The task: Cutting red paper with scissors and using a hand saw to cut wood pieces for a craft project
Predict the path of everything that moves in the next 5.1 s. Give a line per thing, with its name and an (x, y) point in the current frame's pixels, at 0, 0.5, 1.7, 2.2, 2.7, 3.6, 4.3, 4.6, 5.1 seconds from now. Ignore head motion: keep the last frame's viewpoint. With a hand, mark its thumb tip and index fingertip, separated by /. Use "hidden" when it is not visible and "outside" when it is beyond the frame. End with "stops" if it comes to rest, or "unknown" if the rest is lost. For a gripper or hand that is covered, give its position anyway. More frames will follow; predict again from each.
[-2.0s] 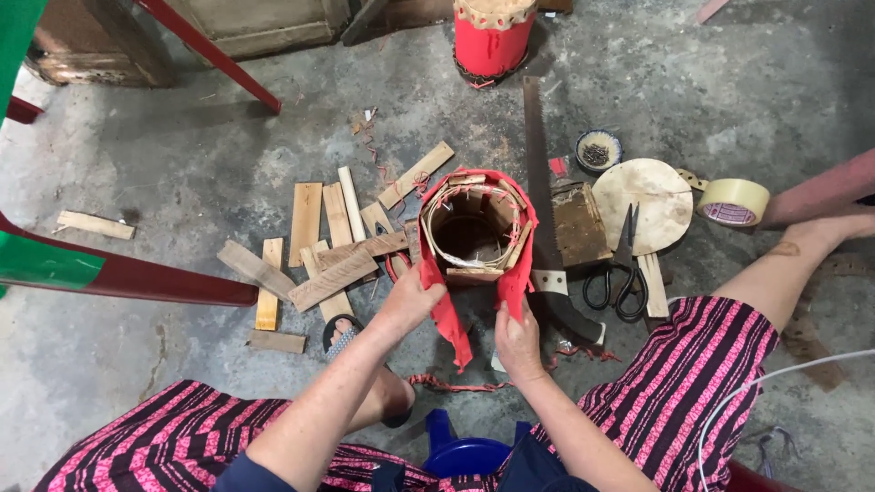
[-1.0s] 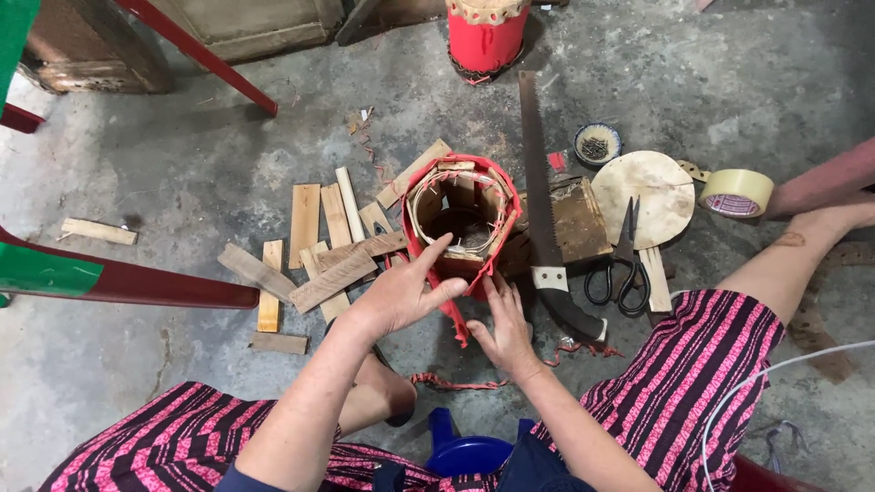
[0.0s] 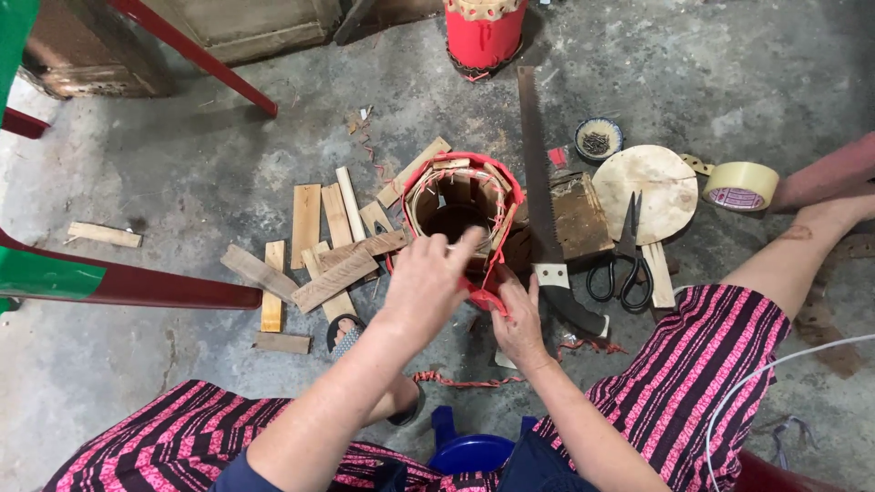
red paper sheet: (483, 290) (490, 295) (446, 241) (474, 254) (460, 242) (468, 247) (466, 243) (470, 242) (474, 251)
wooden slat drum frame: (459, 213) (461, 209) (433, 242) (471, 257) (499, 246) (466, 249) (464, 244) (468, 243) (471, 252)
left hand: (462, 293)/(473, 230) (485, 263)/(499, 259) (395, 247)/(388, 225) (428, 287)/(425, 252) (436, 275)/(433, 261) (428, 268)/(416, 244) (419, 252)/(397, 214) (429, 243)/(398, 212) (437, 245)/(404, 221)
right hand: (485, 300)/(492, 300) (489, 302)/(490, 289) (509, 267)/(504, 245) (532, 283)/(527, 269) (515, 261)/(520, 257) (519, 236)/(526, 232) (518, 224)/(524, 223) (512, 224)/(519, 222) (600, 214)/(578, 209)

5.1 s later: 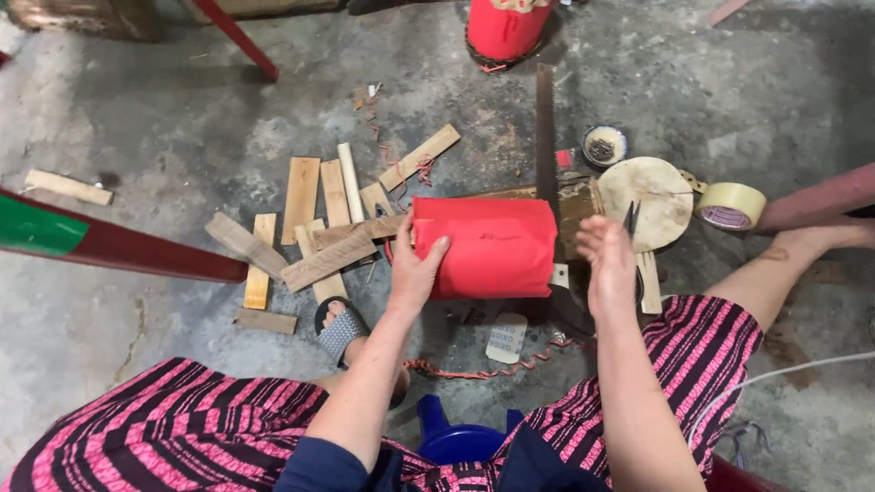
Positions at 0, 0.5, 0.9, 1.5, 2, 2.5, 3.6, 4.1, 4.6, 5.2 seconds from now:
red paper sheet: (485, 247) (480, 258) (446, 236) (452, 246) (522, 236) (491, 180) (503, 244) (507, 197) (560, 207) (534, 218)
wooden slat drum frame: (483, 249) (488, 261) (531, 245) (531, 241) (460, 206) (491, 230) (430, 194) (383, 246) (309, 111) (335, 143)
left hand: (450, 238)/(416, 209) (446, 259)/(406, 231) (414, 253)/(410, 240) (419, 261)/(421, 252) (495, 260)/(477, 225) (530, 289)/(525, 256) (463, 245)/(450, 209) (392, 207)/(385, 194) (321, 151)/(316, 139) (347, 191)/(354, 181)
right hand: (619, 225)/(595, 217) (535, 260)/(538, 244) (470, 297)/(488, 259) (472, 281)/(493, 240) (549, 265)/(542, 247) (528, 284)/(512, 276) (564, 252)/(567, 252) (628, 235)/(636, 233) (622, 314)/(626, 313) (582, 310)/(570, 302)

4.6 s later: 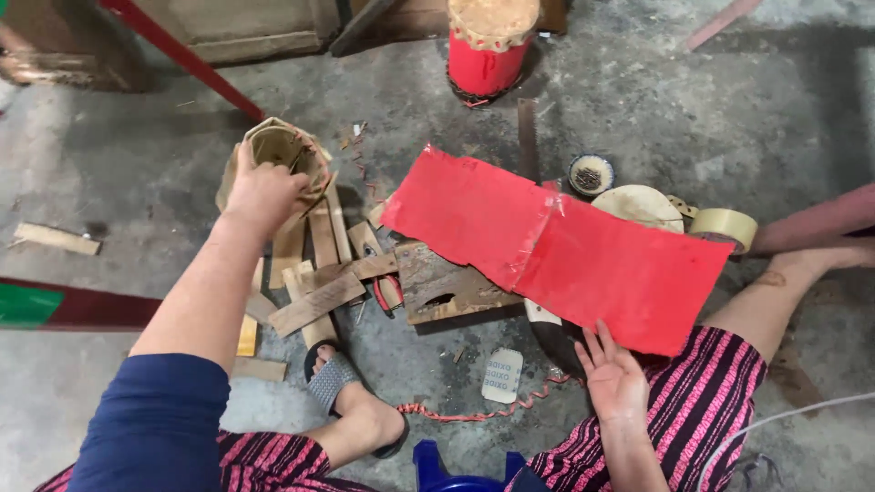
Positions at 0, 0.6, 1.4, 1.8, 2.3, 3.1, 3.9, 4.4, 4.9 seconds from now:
red paper sheet: (547, 243) (522, 255) (491, 281) (453, 264) (456, 265) (461, 244) (450, 238) stops
wooden slat drum frame: (280, 171) (310, 199) (335, 219) stops
black scissors: (622, 317) (622, 317) (622, 317) (622, 317) (636, 315) (657, 437) outside (557, 467) (555, 462)
left hand: (299, 202)/(293, 191) (328, 239)/(335, 228) (485, 343)/(483, 337) (429, 330)/(422, 326) (479, 393)/(487, 395) (479, 369)/(500, 371) (507, 359)/(518, 361) stops
right hand: (618, 354)/(621, 353) (576, 350)/(563, 341) (483, 378)/(461, 384) (608, 341)/(623, 329) (595, 331)/(628, 327) (602, 428)/(603, 397) (581, 472)/(558, 476) (563, 449)/(544, 453) (555, 442)/(543, 451)

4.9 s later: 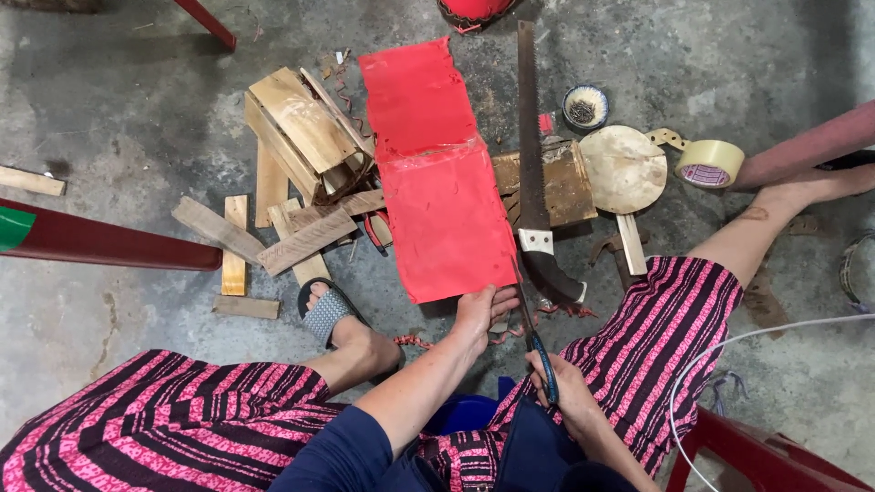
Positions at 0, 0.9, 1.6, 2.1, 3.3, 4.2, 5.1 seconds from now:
red paper sheet: (437, 168) (445, 171) (449, 180) (450, 192) (450, 198) (453, 205) (454, 207)
black scissors: (532, 336) (533, 328) (533, 320) (533, 313) (532, 303) (535, 285) (526, 276)
left hand: (491, 289)/(506, 290) (496, 294)/(508, 298) (498, 307)/(511, 311) (495, 321)/(504, 326) (497, 332)/(505, 333) (503, 341)/(511, 347) (505, 345)/(513, 353)
right hand: (534, 353)/(523, 364) (533, 346)/(523, 357) (530, 340)/(519, 348) (531, 327)/(513, 342) (528, 315)/(522, 336) (531, 297)/(518, 321) (521, 292)/(511, 307)

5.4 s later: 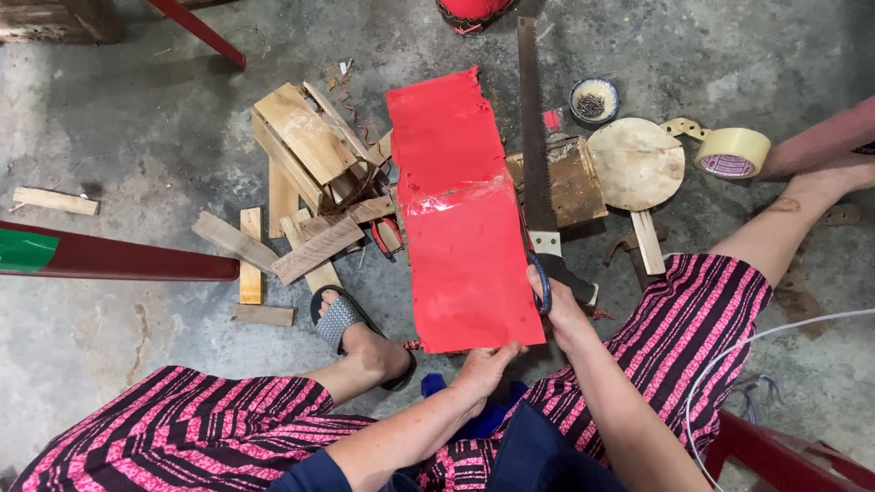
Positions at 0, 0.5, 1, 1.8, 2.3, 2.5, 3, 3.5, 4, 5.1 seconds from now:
red paper sheet: (461, 208) (461, 205) (463, 207) (459, 209) (459, 209) (465, 213) (466, 215) (450, 210) (429, 200) (239, 91)
black scissors: (533, 262) (531, 265) (534, 253) (530, 244) (529, 248) (532, 238) (532, 241) (538, 278) (535, 279) (578, 246)
left hand: (515, 346)/(523, 352) (515, 345)/(524, 351) (518, 348)/(526, 359) (518, 349)/(526, 362) (517, 351)/(525, 362) (521, 358)/(529, 367) (522, 359)/(530, 370) (480, 356)/(486, 365) (399, 326)/(410, 335) outside
right hand: (532, 270)/(519, 292) (529, 271)/(519, 289) (531, 260)/(521, 281) (527, 249)/(526, 277) (525, 253)/(519, 276) (528, 238)/(514, 260) (527, 241)/(525, 270) (538, 291)/(526, 298) (531, 295)/(521, 294) (554, 275)/(560, 263)

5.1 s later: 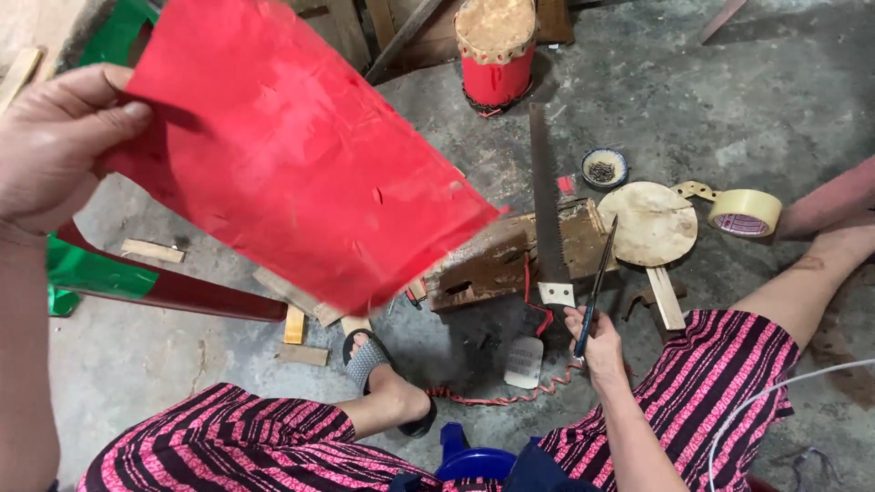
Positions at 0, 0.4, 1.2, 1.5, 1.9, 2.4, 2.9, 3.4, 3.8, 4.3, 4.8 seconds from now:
red paper sheet: (301, 157) (409, 189) (431, 197) (421, 219) (454, 223) (473, 240) (473, 252) (476, 238) (469, 232) stops
black scissors: (595, 294) (606, 294) (624, 290) (623, 290) (623, 308) (602, 324) (581, 346) (585, 398) (581, 423) (580, 419) (591, 414)
left hand: (140, 112)/(158, 90) (270, 91)/(295, 76) (289, 90)/(298, 77) (280, 107)/(289, 98) (299, 61)/(272, 32) (520, 373)/(530, 376) (515, 361)/(533, 366) (522, 350)/(535, 354) (516, 341)/(533, 343) (519, 337)/(539, 341) (534, 336)/(551, 343)
right hand: (572, 321)/(579, 311) (606, 314)/(590, 313) (590, 317)/(593, 308) (586, 319)/(592, 307) (589, 323)/(593, 315) (556, 335)/(565, 332) (545, 371)/(551, 358) (592, 427)/(575, 418) (587, 455)/(578, 448) (585, 447)/(575, 436) (598, 441)/(586, 430)

